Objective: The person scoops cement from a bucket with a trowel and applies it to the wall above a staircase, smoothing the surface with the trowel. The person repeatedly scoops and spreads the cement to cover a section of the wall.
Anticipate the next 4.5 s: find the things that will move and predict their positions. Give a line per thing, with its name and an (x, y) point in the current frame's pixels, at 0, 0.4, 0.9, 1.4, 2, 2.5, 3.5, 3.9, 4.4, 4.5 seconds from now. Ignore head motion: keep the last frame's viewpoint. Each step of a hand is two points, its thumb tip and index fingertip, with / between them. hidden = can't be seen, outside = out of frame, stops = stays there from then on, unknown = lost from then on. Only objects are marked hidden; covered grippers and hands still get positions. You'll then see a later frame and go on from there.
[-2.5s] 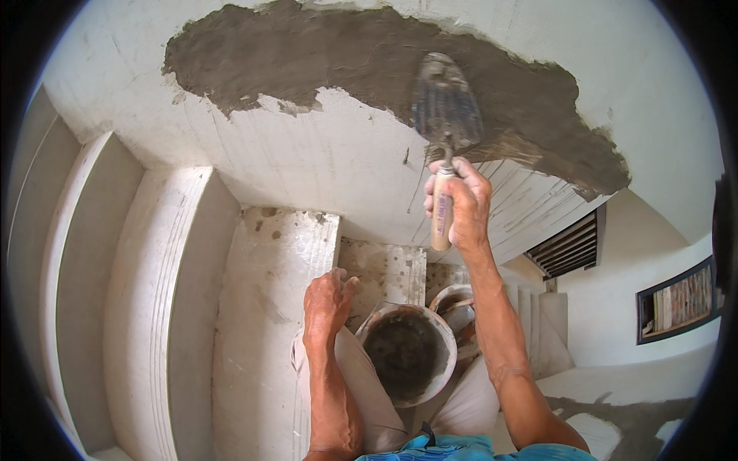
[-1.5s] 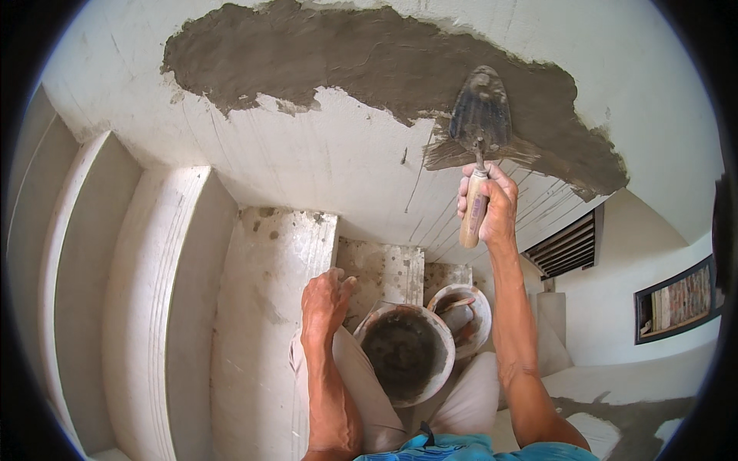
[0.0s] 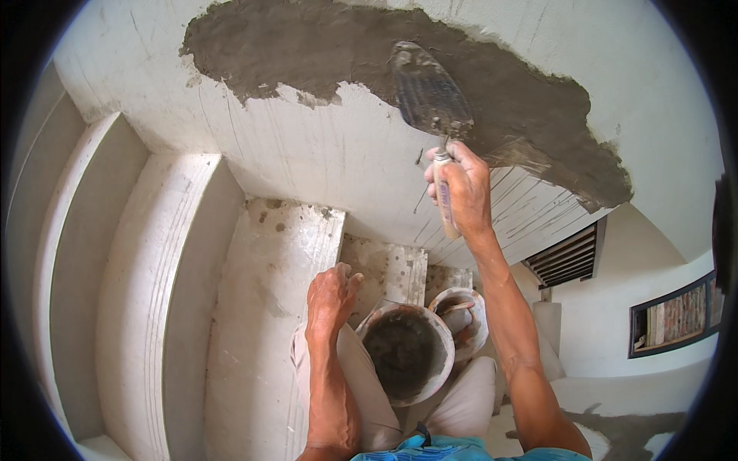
metal trowel with wooden handle: (436, 104) (445, 110) (446, 96) (479, 115) (518, 146) (500, 122) (545, 185) (569, 164) (575, 148) (547, 160)
right hand: (446, 165)/(430, 163) (446, 169)/(437, 169) (456, 160)/(448, 166) (475, 176)/(460, 169) (500, 194)/(486, 185) (495, 177)/(480, 170) (528, 227)/(520, 218) (562, 208)/(554, 201) (574, 200)/(570, 195) (565, 203)/(565, 199)

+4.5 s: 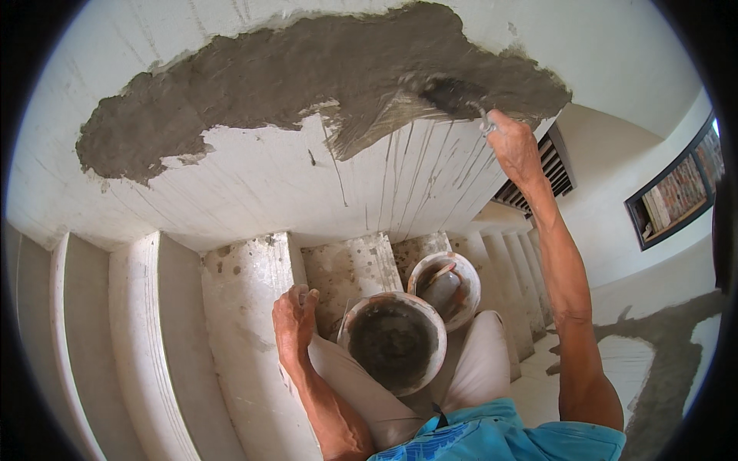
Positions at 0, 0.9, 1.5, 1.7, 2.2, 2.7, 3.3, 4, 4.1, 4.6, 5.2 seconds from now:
metal trowel with wooden handle: (455, 97) (478, 59) (462, 65) (451, 83) (450, 71) (488, 61) (462, 90) (488, 78) (495, 68) (496, 64) (475, 84)
right hand: (494, 133)/(493, 128) (504, 112)/(506, 110) (497, 112)/(499, 109) (494, 119)/(498, 116) (491, 116)/(492, 113) (522, 102)/(524, 98) (514, 113)/(514, 107) (522, 116)/(519, 108) (527, 111)/(524, 103) (528, 106)/(529, 99) (516, 119)/(514, 112)

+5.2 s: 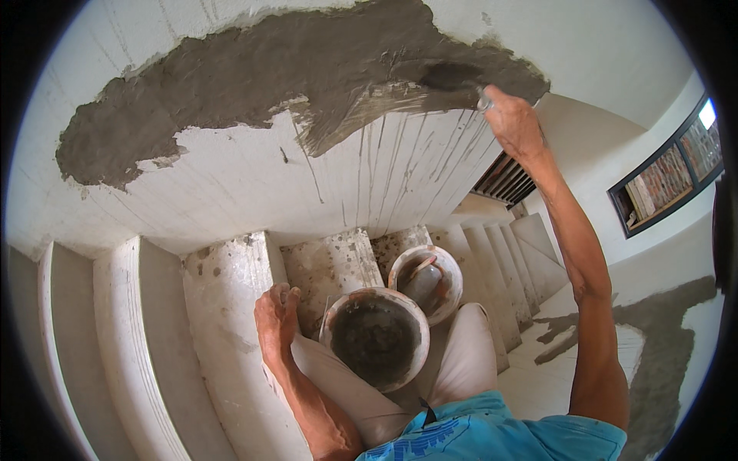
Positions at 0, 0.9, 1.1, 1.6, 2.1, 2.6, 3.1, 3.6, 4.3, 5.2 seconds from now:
metal trowel with wooden handle: (450, 76) (434, 53) (419, 70) (426, 45) (411, 63) (396, 78) (387, 86) (428, 117) (491, 59) (490, 62)
right hand: (492, 110)/(490, 102) (488, 85)/(488, 82) (476, 93)/(479, 90) (481, 86)/(485, 87) (468, 88)/(473, 89) (460, 99)/(461, 97) (448, 109)/(450, 106) (477, 148)/(478, 144) (518, 101)/(518, 93) (523, 105)/(524, 99)

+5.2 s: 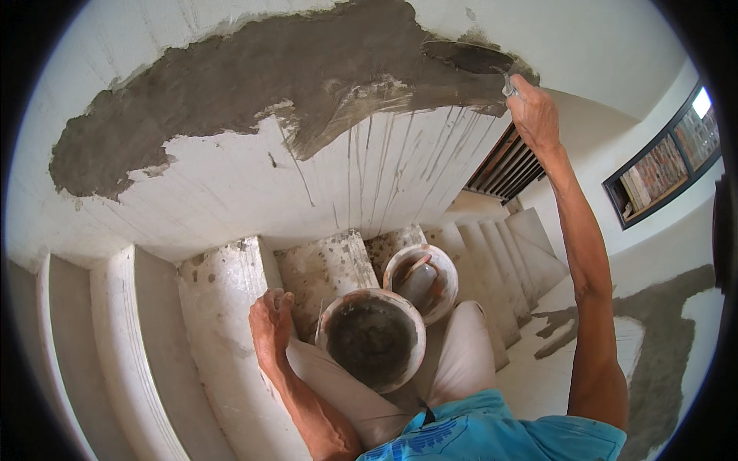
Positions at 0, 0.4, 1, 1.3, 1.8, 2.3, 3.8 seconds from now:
metal trowel with wooden handle: (476, 58) (467, 76) (468, 57) (459, 65) (502, 67) (485, 83) (475, 77)
right hand: (511, 100)/(512, 93) (506, 101)/(506, 97) (504, 102)/(504, 97) (499, 106)/(498, 100) (527, 104)/(528, 99) (521, 109)/(520, 101) (511, 102)/(510, 95)

